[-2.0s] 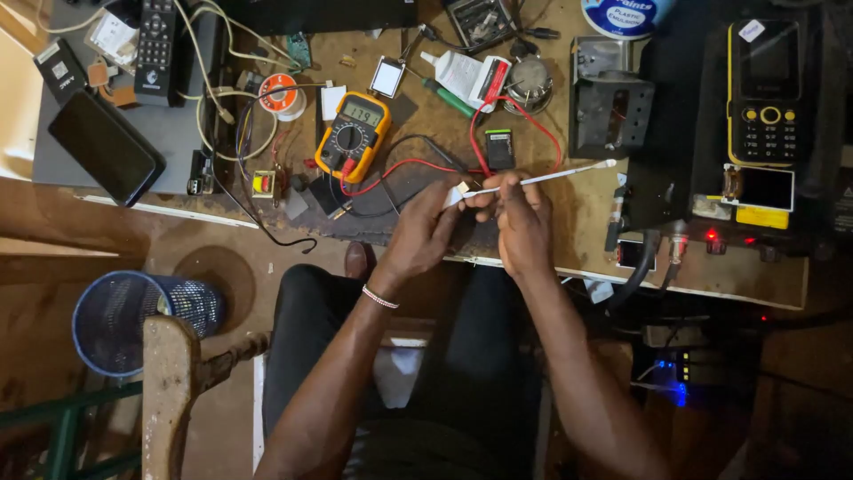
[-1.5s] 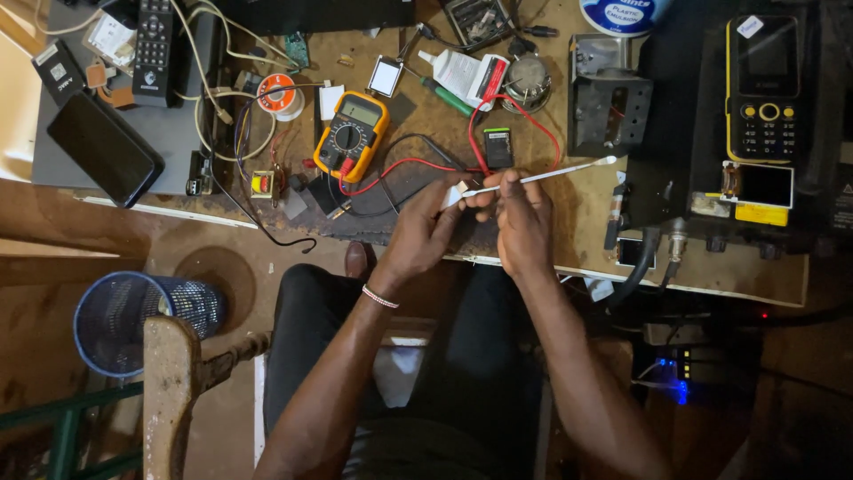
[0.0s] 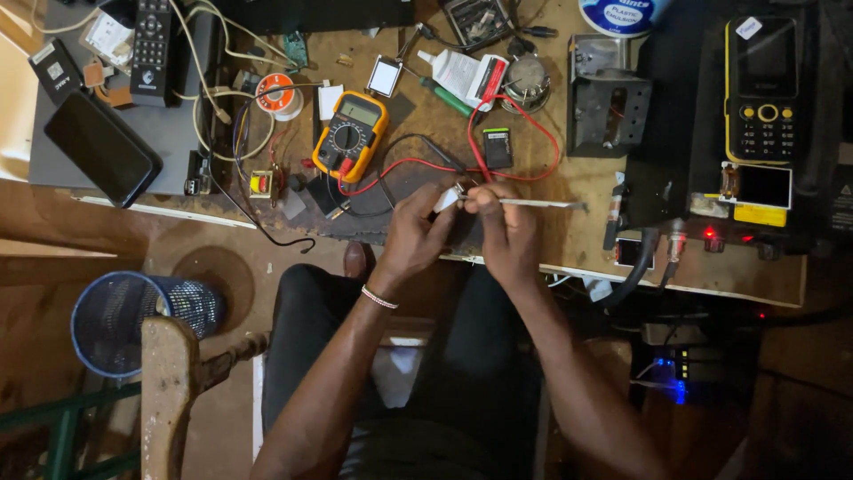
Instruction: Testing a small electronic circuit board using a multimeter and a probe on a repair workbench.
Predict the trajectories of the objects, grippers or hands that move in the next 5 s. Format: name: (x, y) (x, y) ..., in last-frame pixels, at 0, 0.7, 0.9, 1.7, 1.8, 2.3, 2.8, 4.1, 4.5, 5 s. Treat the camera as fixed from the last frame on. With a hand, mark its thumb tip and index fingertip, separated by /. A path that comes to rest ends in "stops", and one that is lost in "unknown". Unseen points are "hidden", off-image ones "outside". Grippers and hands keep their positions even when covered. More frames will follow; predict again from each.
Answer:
small white and green electronic module: (449, 199) (448, 196) (450, 196) (460, 185) stops
thin metal pry tool: (524, 203) (552, 189) (537, 188) (484, 186) (484, 184) (485, 178) (490, 176) (483, 169) (481, 177) (486, 176)
left hand: (456, 204)/(461, 181) (462, 198)/(461, 178) (459, 206)/(455, 175) (463, 198)/(461, 172) (449, 193)/(454, 167) (440, 185)/(459, 172) (434, 184)/(457, 176) (435, 186)/(456, 173) (450, 194)/(455, 173) (455, 191)/(458, 173)
right hand: (485, 192)/(472, 193) (519, 189)/(493, 194) (476, 189)/(469, 186) (466, 193)/(465, 173) (467, 190)/(466, 172) (472, 186)/(468, 173) (478, 183)/(475, 170) (469, 189)/(469, 178) (461, 193)/(463, 175) (462, 192)/(467, 177)

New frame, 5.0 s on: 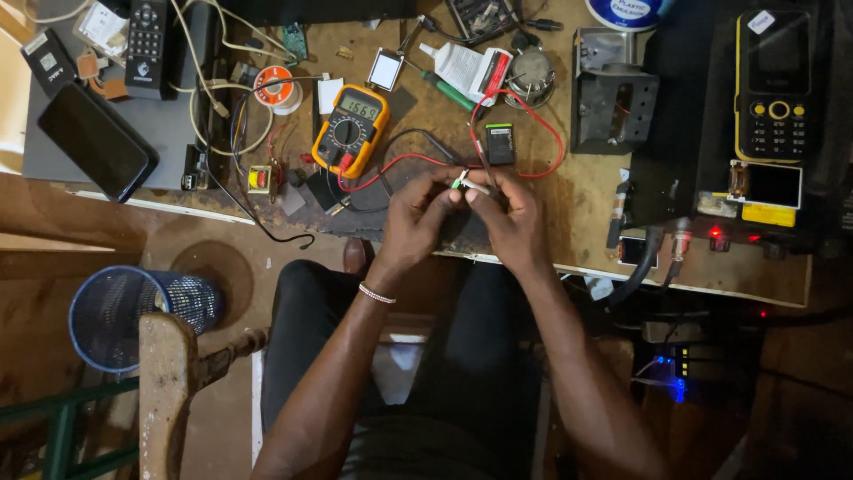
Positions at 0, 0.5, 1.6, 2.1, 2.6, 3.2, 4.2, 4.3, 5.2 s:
thin metal pry tool: (489, 173) (494, 170) (502, 166) (506, 167) (507, 167) (489, 167) (482, 168) stops

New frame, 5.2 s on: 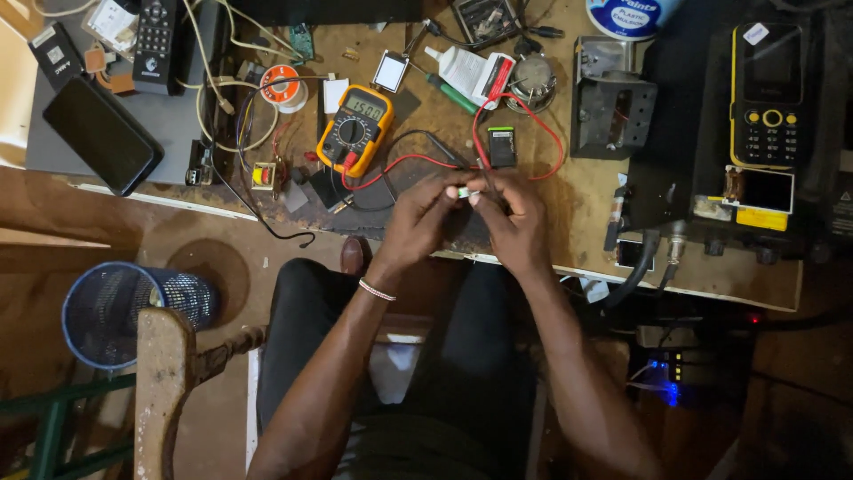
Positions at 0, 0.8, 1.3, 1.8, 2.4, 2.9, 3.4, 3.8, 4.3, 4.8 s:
thin metal pry tool: (486, 173) (476, 177) (473, 178) (467, 182) (488, 168) (487, 167) (489, 163) (489, 165) (491, 167) (473, 175)
left hand: (455, 187)/(474, 174) (454, 187)/(467, 189) (452, 185)/(466, 194) (443, 184)/(465, 195) (455, 195)/(467, 206) (465, 195)/(473, 176) (475, 201)/(476, 177) (465, 189)/(478, 169) (466, 193)/(477, 172) (456, 193)/(462, 174)
right hand: (473, 193)/(471, 178) (463, 198)/(472, 186) (463, 198)/(472, 189) (454, 202)/(460, 188) (478, 187)/(475, 175) (460, 196)/(469, 176) (473, 196)/(481, 182) (469, 195)/(476, 174) (471, 197)/(478, 172) (455, 201)/(461, 179)

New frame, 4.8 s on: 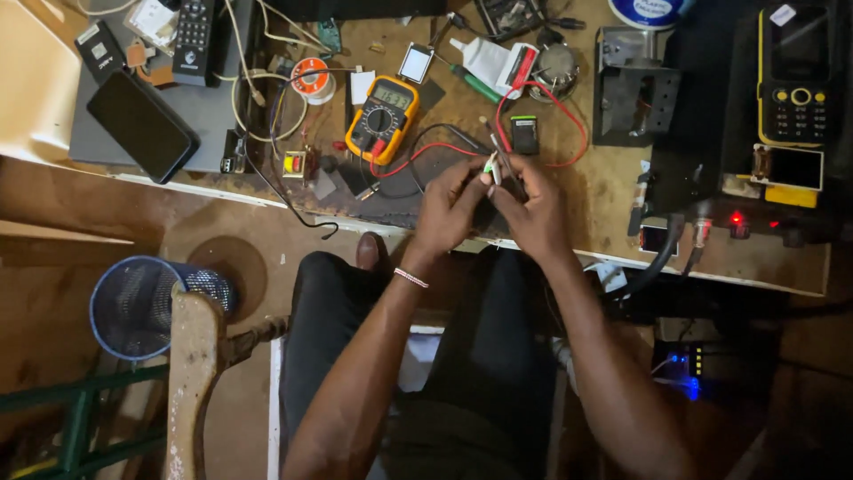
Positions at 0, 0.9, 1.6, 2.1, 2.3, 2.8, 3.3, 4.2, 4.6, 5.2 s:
small white and green electronic module: (492, 168) (503, 180) (502, 185) (502, 186) (502, 177) (501, 178) (496, 172) (489, 185) stops
thin metal pry tool: (504, 159) (540, 150) (540, 150) (532, 152) (530, 153) (534, 151) (528, 154) (509, 166) (525, 153) (523, 157)
left hand: (488, 176)/(494, 157) (492, 181)/(505, 179) (490, 182)/(506, 183) (493, 182)/(505, 188) (500, 185)/(506, 185) (496, 183)/(504, 184) (491, 174)/(499, 167) (477, 172)/(494, 164) (491, 188)/(503, 170) (494, 190)/(504, 172)
right hand: (487, 184)/(492, 162) (520, 164)/(520, 170) (519, 169)/(518, 162) (513, 171)/(509, 162) (505, 177)/(504, 163) (516, 170)/(516, 163) (497, 182)/(511, 161) (483, 203)/(499, 165) (510, 179)/(510, 170) (505, 181)/(510, 177)

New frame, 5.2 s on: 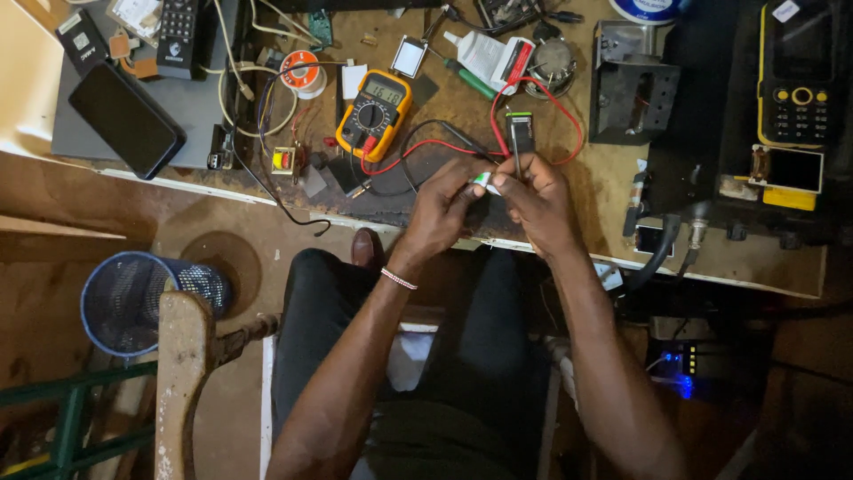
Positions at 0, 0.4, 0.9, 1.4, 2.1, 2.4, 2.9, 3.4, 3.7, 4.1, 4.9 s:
left hand: (486, 187)/(496, 168) (487, 185)/(496, 170) (488, 184)/(497, 174) (490, 184)/(500, 168) (490, 183)/(497, 166) (490, 183)/(497, 166) (490, 182)/(497, 165) (489, 182)/(494, 167) (488, 181)/(495, 165) (487, 179)/(495, 167) (475, 173)/(490, 165)

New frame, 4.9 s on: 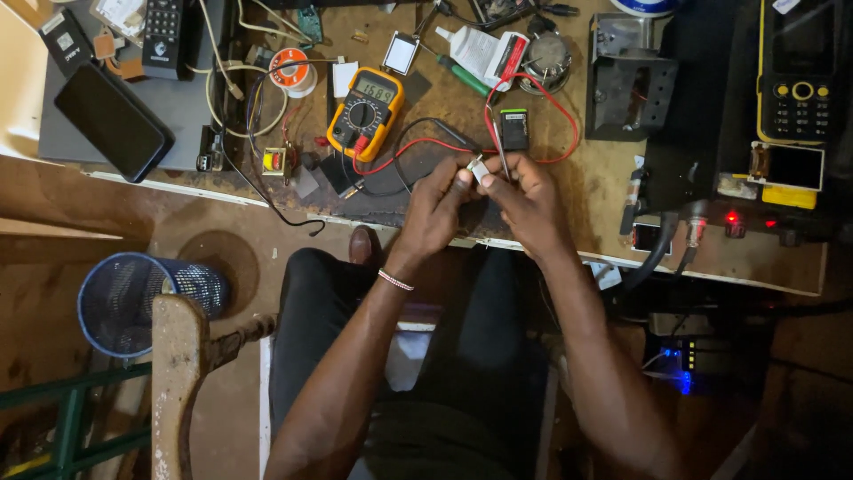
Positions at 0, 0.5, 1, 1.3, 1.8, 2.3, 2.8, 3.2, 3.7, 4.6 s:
left hand: (469, 172)/(484, 163) (473, 171)/(486, 157) (471, 173)/(477, 164) (468, 174)/(473, 170) (481, 177)/(482, 157) (480, 185)/(478, 157) (476, 173)/(486, 157) (469, 170)/(483, 160) (462, 168)/(480, 175) (464, 167)/(473, 187)
right hand: (481, 178)/(484, 167) (486, 176)/(490, 162) (486, 170)/(487, 159) (485, 174)/(486, 162) (488, 172)/(487, 160) (484, 173)/(485, 164) (491, 170)/(488, 164) (495, 165)/(491, 165) (509, 158)/(501, 171) (500, 164)/(489, 162)

